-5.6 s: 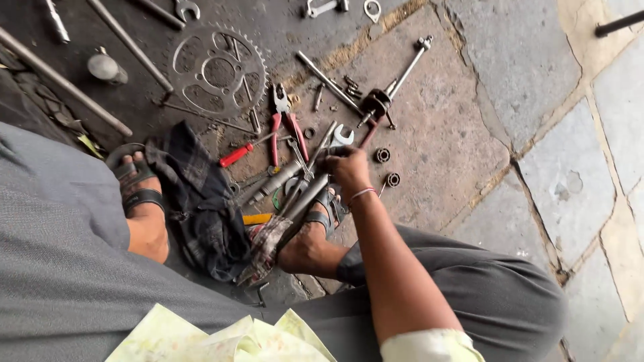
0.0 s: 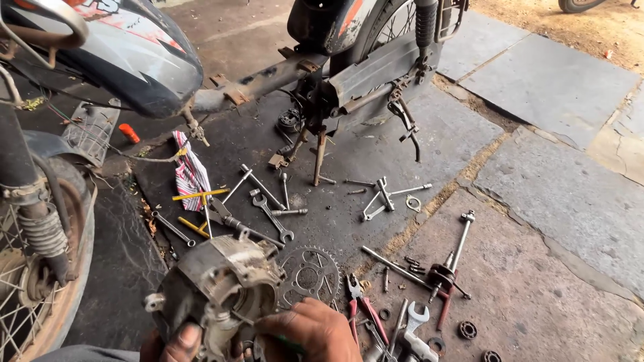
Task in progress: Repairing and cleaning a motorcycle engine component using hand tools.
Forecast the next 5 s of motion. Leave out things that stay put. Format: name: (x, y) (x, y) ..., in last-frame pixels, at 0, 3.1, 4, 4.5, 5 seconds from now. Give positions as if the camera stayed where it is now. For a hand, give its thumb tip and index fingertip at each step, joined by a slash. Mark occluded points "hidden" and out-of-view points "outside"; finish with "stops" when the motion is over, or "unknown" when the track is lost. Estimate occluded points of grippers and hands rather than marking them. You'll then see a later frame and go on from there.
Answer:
grey metal crankcase half with studs: (219, 297) (220, 321) (256, 296) hidden hidden
green-handled screwdriver: (282, 341) hidden hidden outside outside
thin metal scraper tool: hidden (401, 339) (314, 329) (299, 327) hidden
left hand: (212, 345)/(233, 342) outside (222, 325)/(225, 325) unknown
right hand: (270, 343)/(261, 329) (405, 349)/(415, 345) (337, 336)/(339, 322) (297, 341)/(307, 325) (289, 338)/(297, 327)

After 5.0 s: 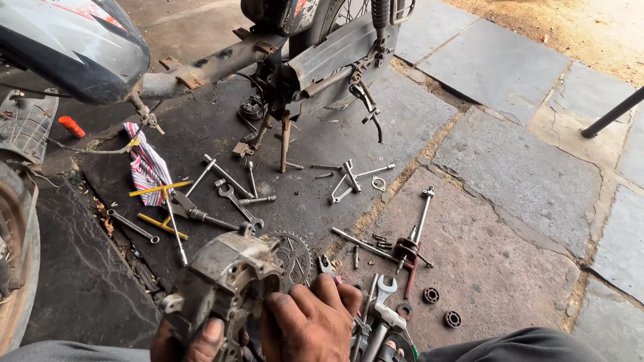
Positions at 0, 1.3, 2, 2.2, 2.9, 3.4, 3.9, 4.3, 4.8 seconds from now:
grey metal crankcase half with studs: hidden (235, 285) (243, 291) (243, 290) (253, 292) (250, 292) (248, 290) (250, 295) (250, 296)
right hand: (255, 325)/(262, 313) (264, 316)/(266, 309) (272, 317)/(268, 304) (270, 317)/(268, 303) (273, 314)/(271, 304) (268, 307)/(269, 296) (268, 312)/(268, 300) (266, 299)/(271, 288) (268, 312)/(267, 300)

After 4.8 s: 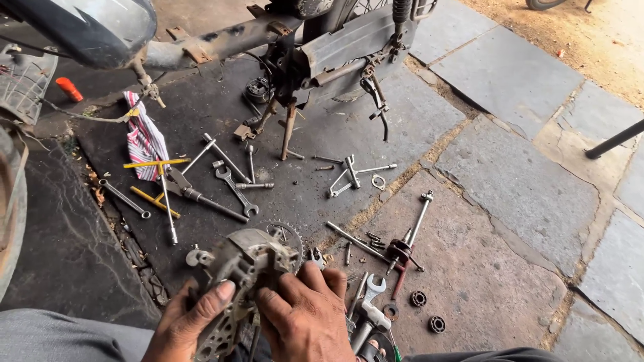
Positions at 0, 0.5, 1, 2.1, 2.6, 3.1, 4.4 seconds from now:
grey metal crankcase half with studs: (240, 287) (240, 284) (242, 287) (195, 259) hidden hidden (213, 271)
thin metal scraper tool: hidden hidden hidden (276, 288) (263, 284) (277, 278) (267, 289)
left hand: (216, 277)/(229, 276) (210, 274)/(232, 275) (216, 280)/(240, 276) (160, 279)/(218, 263) unknown
right hand: (256, 307)/(257, 295) (257, 310)/(257, 297) (261, 293)/(267, 280) (292, 282)/(291, 279) (281, 284)/(283, 283) (292, 282)/(295, 281) (271, 299)/(274, 293)

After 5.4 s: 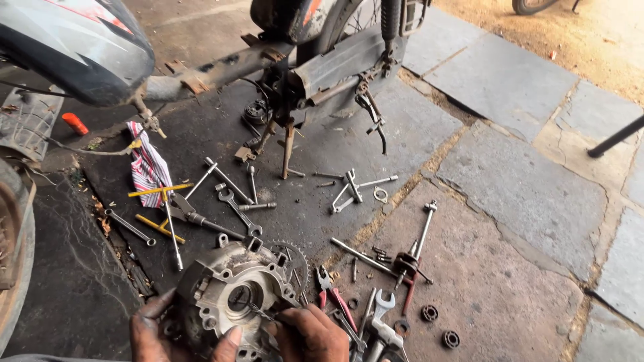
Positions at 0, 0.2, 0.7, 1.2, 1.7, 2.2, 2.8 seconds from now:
thin metal scraper tool: (268, 316) (267, 313) (266, 314) (271, 308) (265, 304) (259, 310) (255, 310)

